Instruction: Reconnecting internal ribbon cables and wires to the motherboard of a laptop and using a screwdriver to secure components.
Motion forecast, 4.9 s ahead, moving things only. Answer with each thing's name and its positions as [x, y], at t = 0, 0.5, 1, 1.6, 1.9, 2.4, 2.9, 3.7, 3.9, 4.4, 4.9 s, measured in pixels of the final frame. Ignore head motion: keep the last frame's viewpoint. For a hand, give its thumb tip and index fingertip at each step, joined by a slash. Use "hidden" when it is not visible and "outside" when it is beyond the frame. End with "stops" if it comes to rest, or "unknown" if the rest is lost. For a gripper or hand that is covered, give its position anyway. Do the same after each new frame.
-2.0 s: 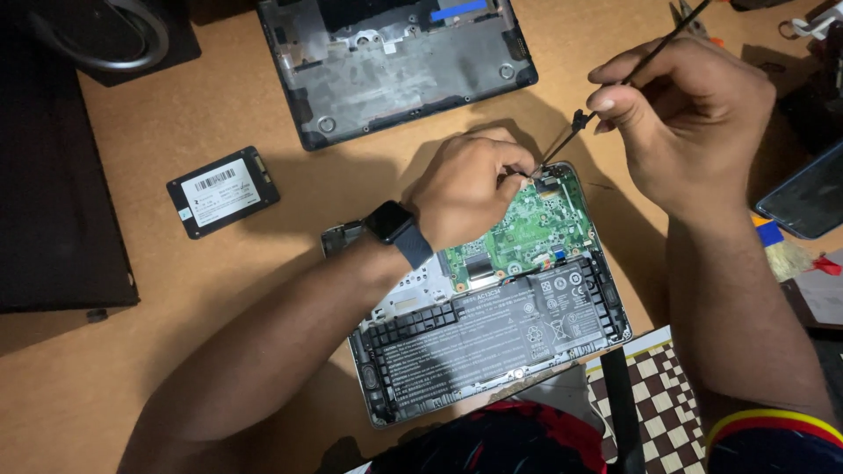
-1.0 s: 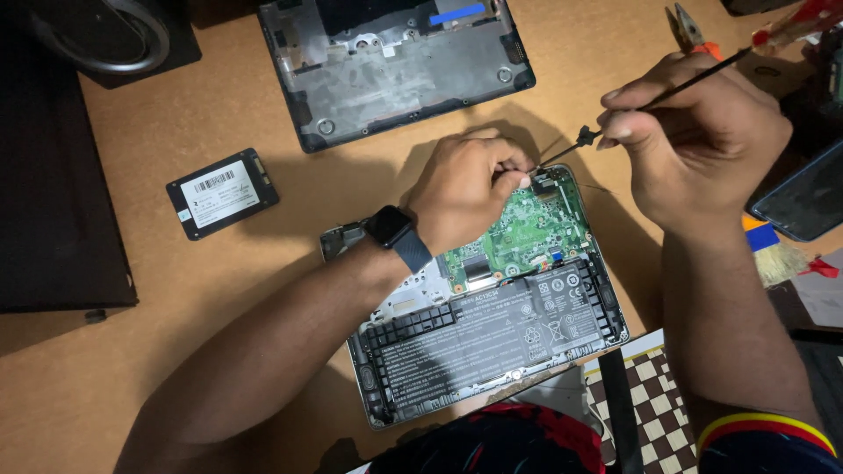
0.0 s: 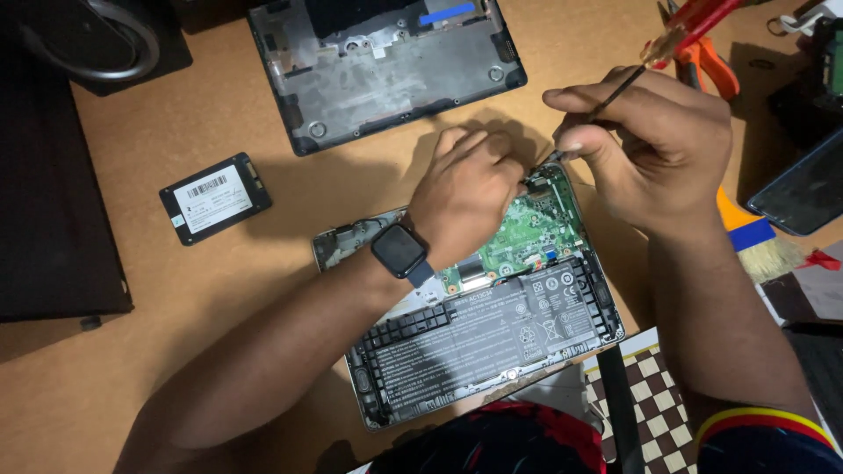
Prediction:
long screwdriver with red handle: [628, 82] [624, 69] [619, 65] [619, 69] [617, 70] [660, 77] [658, 69] [678, 66] [689, 60] [703, 65] [701, 63]
left hand: [520, 185]/[523, 175] [478, 186]/[519, 187] [490, 176]/[515, 181] [536, 168]/[528, 181] [531, 165]/[510, 187] [495, 175]/[528, 176] [511, 181]/[516, 186] [522, 168]/[522, 174] [512, 155]/[518, 158] [518, 150]/[517, 136] [517, 146]/[513, 137]
right hand: [555, 144]/[555, 101] [564, 120]/[565, 111] [558, 110]/[570, 114] [550, 124]/[585, 122] [564, 111]/[577, 116] [627, 94]/[627, 91] [618, 93]/[613, 94] [652, 76]/[643, 84] [690, 62]/[670, 57] [743, 42]/[713, 45] [742, 42]/[720, 50]

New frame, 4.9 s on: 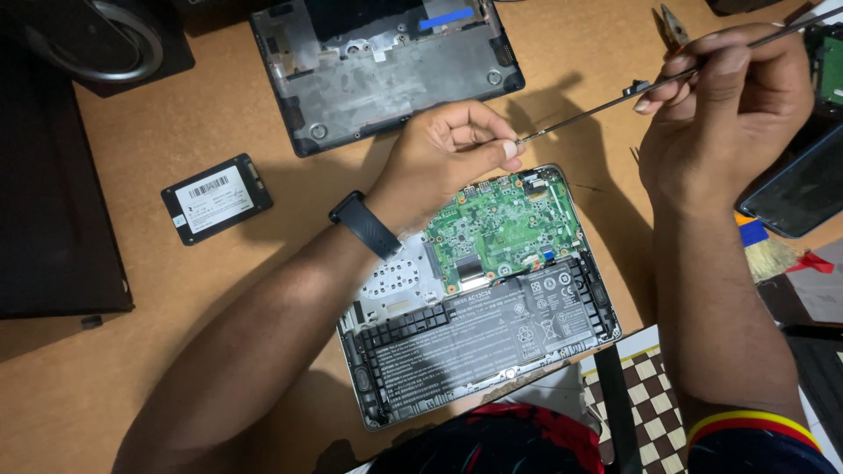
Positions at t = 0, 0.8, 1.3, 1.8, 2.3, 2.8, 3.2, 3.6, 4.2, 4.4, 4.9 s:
long screwdriver with red handle: [695, 70] [691, 68] [601, 53] [596, 59] [600, 67] [608, 73] [608, 75] [610, 77] [608, 77] stops
left hand: [516, 150]/[512, 141] [520, 166]/[537, 150] [514, 173]/[503, 191] [508, 173]/[518, 182] [533, 172]/[535, 176] [534, 169]/[534, 176] [531, 168]/[530, 179] [529, 168]/[527, 182] [525, 167]/[522, 179] [533, 168]/[525, 181] [534, 167]/[527, 184]
right hand: [735, 49]/[713, 57] [695, 62]/[679, 59] [572, 60]/[588, 103] [569, 67]/[576, 107] [560, 97]/[581, 123] [569, 92]/[587, 118] [568, 101]/[586, 118] [568, 105]/[584, 126] [562, 103]/[580, 123] [556, 111]/[588, 119] [573, 104]/[581, 105]

